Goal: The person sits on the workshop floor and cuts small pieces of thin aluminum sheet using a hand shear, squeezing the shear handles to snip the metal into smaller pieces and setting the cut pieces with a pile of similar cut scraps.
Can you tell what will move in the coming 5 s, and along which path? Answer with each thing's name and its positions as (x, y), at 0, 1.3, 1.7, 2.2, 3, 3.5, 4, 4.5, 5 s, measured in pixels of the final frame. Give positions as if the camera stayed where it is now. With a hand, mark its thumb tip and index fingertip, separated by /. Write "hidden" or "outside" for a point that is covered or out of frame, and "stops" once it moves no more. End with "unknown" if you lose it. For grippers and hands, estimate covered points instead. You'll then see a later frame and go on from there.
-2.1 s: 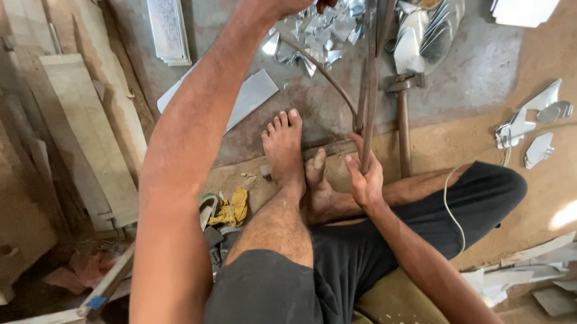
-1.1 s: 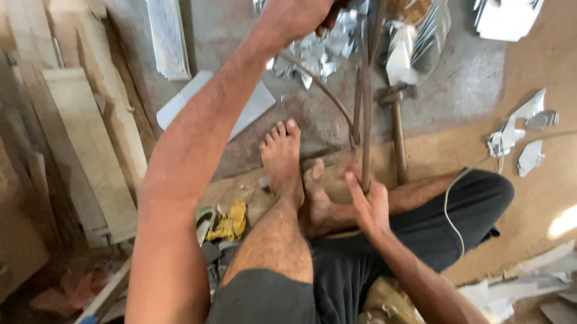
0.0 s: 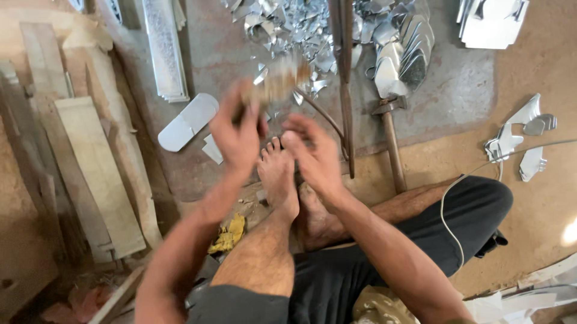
long iron hand shear: (343, 63) (343, 63) (343, 63) (343, 63) (326, 54) (342, 63) (346, 71) (347, 63) (346, 55)
rusty metal template plate: (278, 81) (272, 128) (264, 130) (234, 122) stops
left hand: (251, 92)/(249, 78) (236, 156)/(246, 135) (236, 148)/(241, 132) (217, 136)/(216, 121) (315, 102)/(328, 111) (321, 104)/(332, 112) (324, 101)/(335, 109) (317, 54)/(337, 62) (325, 82)/(334, 75)
right hand: (291, 142)/(292, 127) (252, 153)/(256, 151) (251, 147)/(252, 148) (253, 136)/(251, 136) (325, 121)/(331, 89) (341, 153)/(343, 114) (340, 164)/(348, 120) (333, 146)/(347, 108) (336, 220)/(341, 210)

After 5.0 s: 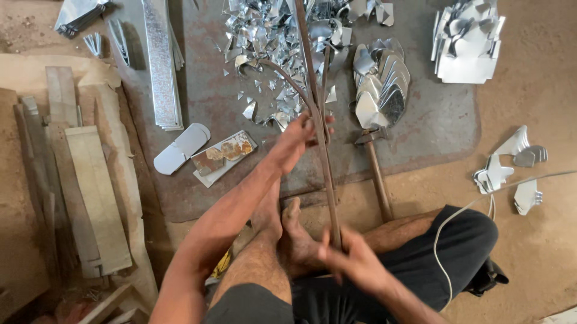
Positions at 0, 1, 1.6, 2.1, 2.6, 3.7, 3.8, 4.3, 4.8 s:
long iron hand shear: (316, 99) (317, 95) (320, 84) (317, 79) (321, 80) stops
rusty metal template plate: (224, 153) (224, 153) (224, 153) (224, 153) (224, 153) (224, 153) (224, 153) (233, 149) (287, 167)
left hand: (311, 119)/(324, 112) (322, 137)/(322, 116) (327, 132)/(324, 113) (309, 142)/(307, 127) (268, 162)/(269, 151) (223, 133)/(223, 126) (225, 142)/(222, 129) (232, 158)/(228, 144) (292, 183)/(296, 145)
right hand: (323, 252)/(329, 242) (372, 286)/(370, 288) (361, 260)/(369, 248) (312, 165)/(331, 148) (315, 151)/(320, 156) unknown

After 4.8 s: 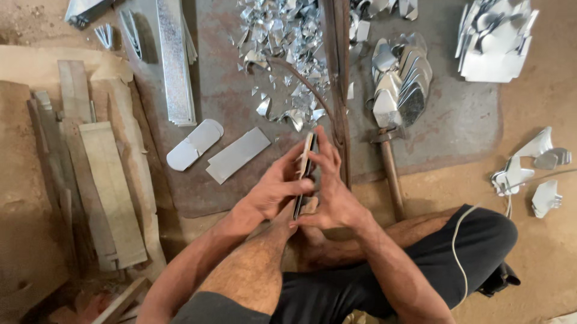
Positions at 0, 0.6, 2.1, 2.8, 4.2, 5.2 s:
long iron hand shear: (340, 76) (340, 76) (340, 76) (340, 76) (340, 76) (342, 91)
rusty metal template plate: (305, 171) (318, 179) (311, 147) (321, 170) (347, 135) (306, 24)
notched aluminum sheet piece: (307, 173) (321, 182) (312, 151) (324, 174) hidden hidden
left hand: (306, 183)/(309, 143) (315, 208)/(322, 159) (309, 148)/(305, 134) (327, 195)/(328, 168) (334, 168)/(346, 114) (307, 41)/outside
right hand: (290, 222)/(309, 152) (299, 228)/(325, 174) (322, 163)/(322, 158) (308, 214)/(322, 159) (347, 140)/(348, 132) (346, 242)/(338, 233)

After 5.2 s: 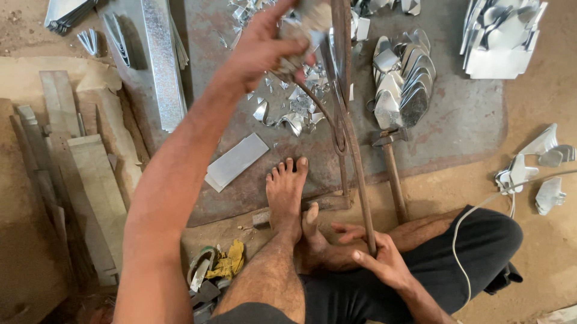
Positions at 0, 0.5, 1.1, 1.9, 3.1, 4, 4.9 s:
rusty metal template plate: (305, 31) (282, 35) (334, 44) (333, 37) (330, 35) (336, 40) (337, 55)
left hand: (305, 44)/outside (282, 47)/(286, 1) (325, 59)/(340, 12) (322, 54)/(334, 6) (324, 52)/(343, 1) (325, 57)/(345, 10) (326, 66)/(345, 20)
right hand: (350, 251)/(341, 240) (346, 239)/(340, 232) (341, 234)/(336, 225) (339, 216)/(341, 196) (338, 214)/(349, 190) (343, 211)/(352, 188) (343, 227)/(336, 217)

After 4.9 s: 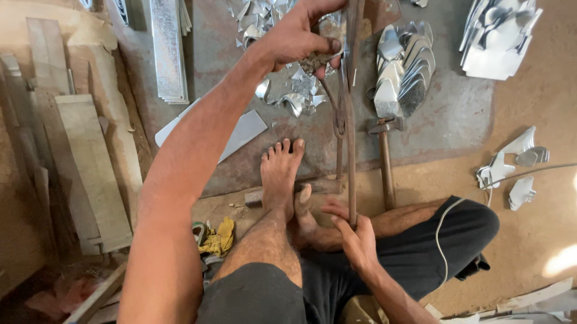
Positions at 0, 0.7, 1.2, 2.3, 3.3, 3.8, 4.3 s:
long iron hand shear: (348, 81) (345, 68) (345, 68) (347, 70) (344, 90) (345, 81) (344, 80)
rusty metal template plate: (347, 34) (341, 158) (347, 137) outside (369, 43) hidden hidden
left hand: (335, 45)/outside (312, 164)/(359, 139) (327, 122)/(334, 99) outside (313, 31)/(306, 49) unknown
right hand: (333, 210)/(327, 200) (351, 160)/(352, 138) (355, 134)/(356, 128) (331, 197)/(327, 187) (332, 192)/(329, 179) (332, 183)/(346, 163) (330, 189)/(341, 163)

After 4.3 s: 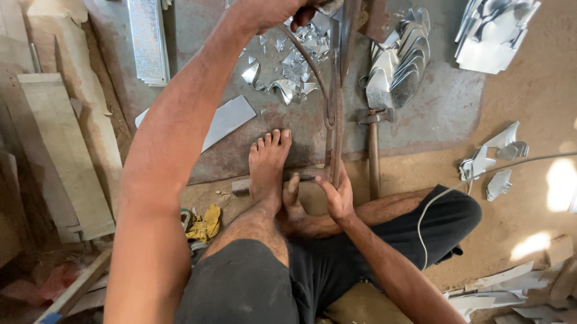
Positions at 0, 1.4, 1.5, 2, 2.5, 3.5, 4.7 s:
long iron hand shear: (337, 67) (337, 51) stops
rusty metal template plate: hidden (255, 106) (257, 112) (269, 103) (263, 123) (276, 111) (217, 123)
right hand: (319, 178)/(330, 152) (253, 114)/(249, 115) (253, 121)/(251, 123) (262, 116)/(263, 111) (262, 118)/(256, 120) (265, 125)/(268, 129) (262, 128)/(244, 77)

